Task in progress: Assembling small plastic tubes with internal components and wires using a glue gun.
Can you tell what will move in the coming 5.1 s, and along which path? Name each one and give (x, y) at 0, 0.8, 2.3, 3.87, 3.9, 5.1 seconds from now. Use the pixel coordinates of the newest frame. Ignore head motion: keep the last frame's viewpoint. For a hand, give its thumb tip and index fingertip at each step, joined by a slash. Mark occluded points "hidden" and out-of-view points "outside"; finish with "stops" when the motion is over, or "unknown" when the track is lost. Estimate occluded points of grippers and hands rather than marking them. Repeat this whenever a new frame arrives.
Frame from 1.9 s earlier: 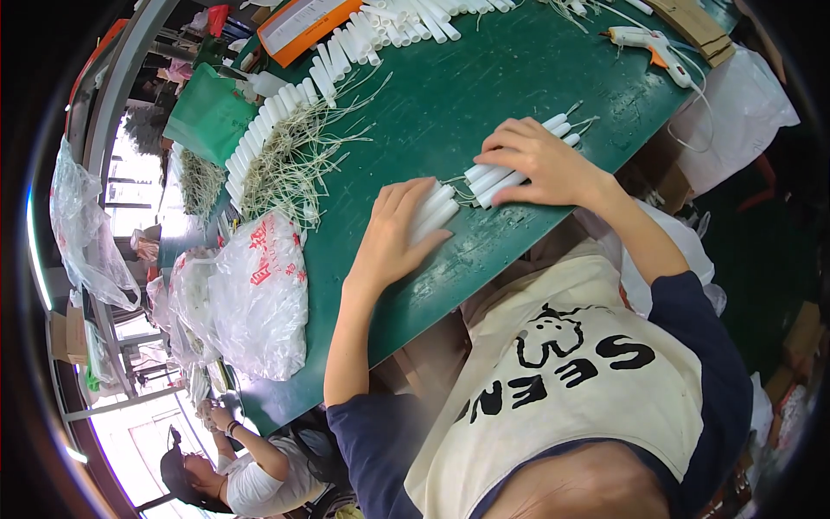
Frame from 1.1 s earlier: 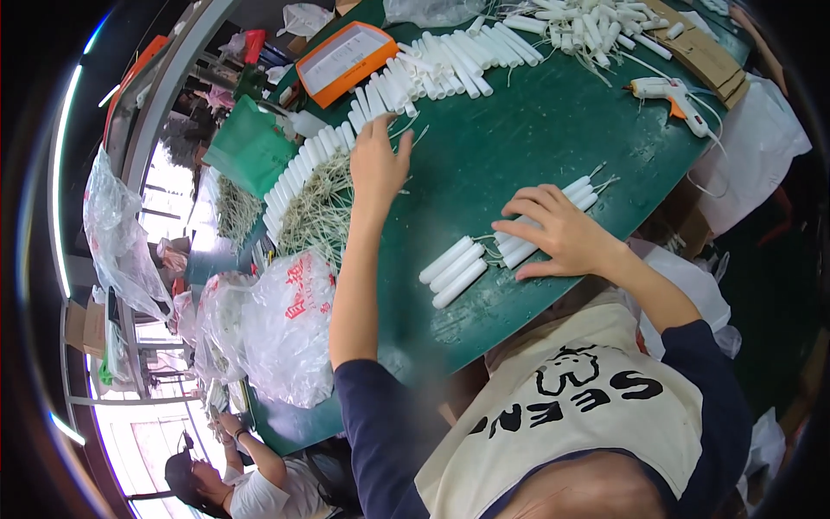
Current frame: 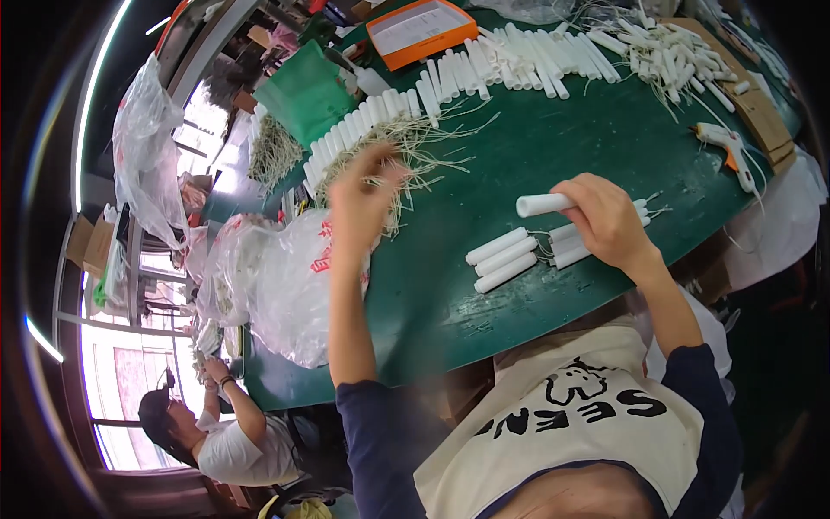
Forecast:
long white hollow plastic tube: (555, 202) (569, 229) (524, 221) (608, 181) (610, 181) (660, 191)
short white tube with wire: hidden (304, 171) (394, 63) (476, 236) stops
left hand: (396, 174)/(389, 155) (314, 162)/(313, 177) (390, 130)/(418, 110) (572, 207)/(575, 191) (573, 203)/(575, 189) (568, 179)/(572, 182)
right hand: (564, 209)/(555, 190) (577, 234)/(570, 220) (505, 255)/(519, 247) (604, 191)/(604, 184) (607, 189)/(606, 182) (651, 197)/(651, 182)

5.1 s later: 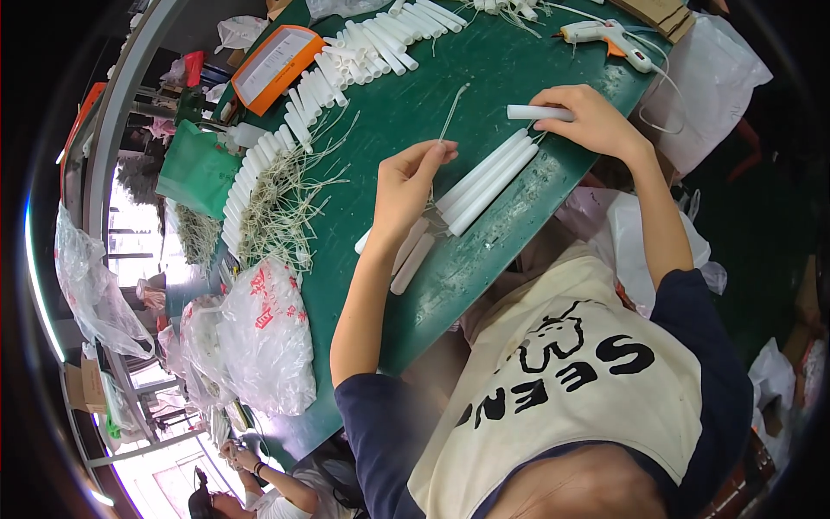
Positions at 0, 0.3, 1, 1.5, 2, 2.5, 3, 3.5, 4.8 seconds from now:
long white hollow plastic tube: (550, 113) (536, 107) (525, 129) (499, 144) (484, 150) (478, 151) (481, 146) (475, 151) (467, 156)
short white tube with wire: (371, 236) (369, 238) (395, 239) (392, 246) (395, 241) (398, 236) hidden hidden hidden
left hand: (441, 144)/(451, 145) (440, 152)/(452, 154) (435, 163)/(427, 152) (436, 194)/(415, 200) (417, 182)/(406, 186) (411, 178)/(404, 170) (414, 181)/(409, 165) (409, 181)/(408, 176) (405, 179)/(407, 178)
right hand: (542, 123)/(537, 108) (524, 117)/(520, 100) (502, 145)/(498, 126) (478, 166)/(475, 149) (467, 166)/(466, 152) (461, 159)/(457, 147) (464, 159)/(459, 145) (462, 162)/(451, 145) (452, 165)/(450, 149)

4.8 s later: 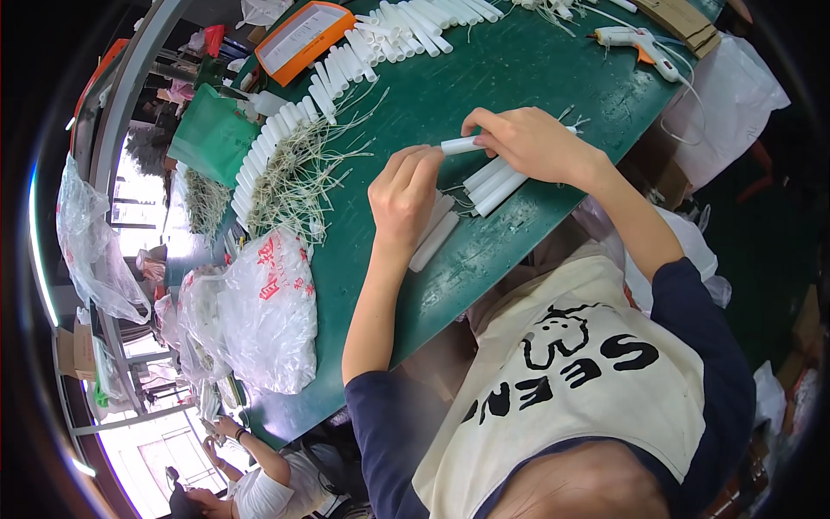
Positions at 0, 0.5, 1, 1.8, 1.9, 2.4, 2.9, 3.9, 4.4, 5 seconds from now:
long white hollow plastic tube: (498, 139) (494, 140) (499, 142) (498, 155) stops
short white tube with wire: hidden (423, 192) (419, 199) (413, 210) (404, 218) stops
short white tube with wire: hidden hidden hidden hidden hidden (244, 185) (211, 188) (138, 262) (361, 193) (391, 189)
left hand: (434, 156)/(437, 154) (435, 170)/(434, 138) (442, 230)/(420, 173) (446, 250)/(420, 188) (431, 234)/(401, 180) (247, 178)/(239, 197) (217, 179)/(231, 190) (155, 238)/(159, 240) (374, 198)/(367, 178) (397, 196)/(393, 174)
right hand: (482, 147)/(481, 131) (480, 153)/(475, 138) (491, 155)/(478, 142) (503, 220)/(469, 166) (504, 223)/(469, 166) (514, 203)/(483, 147) (522, 182)/(506, 147) (514, 156)/(513, 138) (485, 87)/(486, 81) (445, 58)/(445, 50)

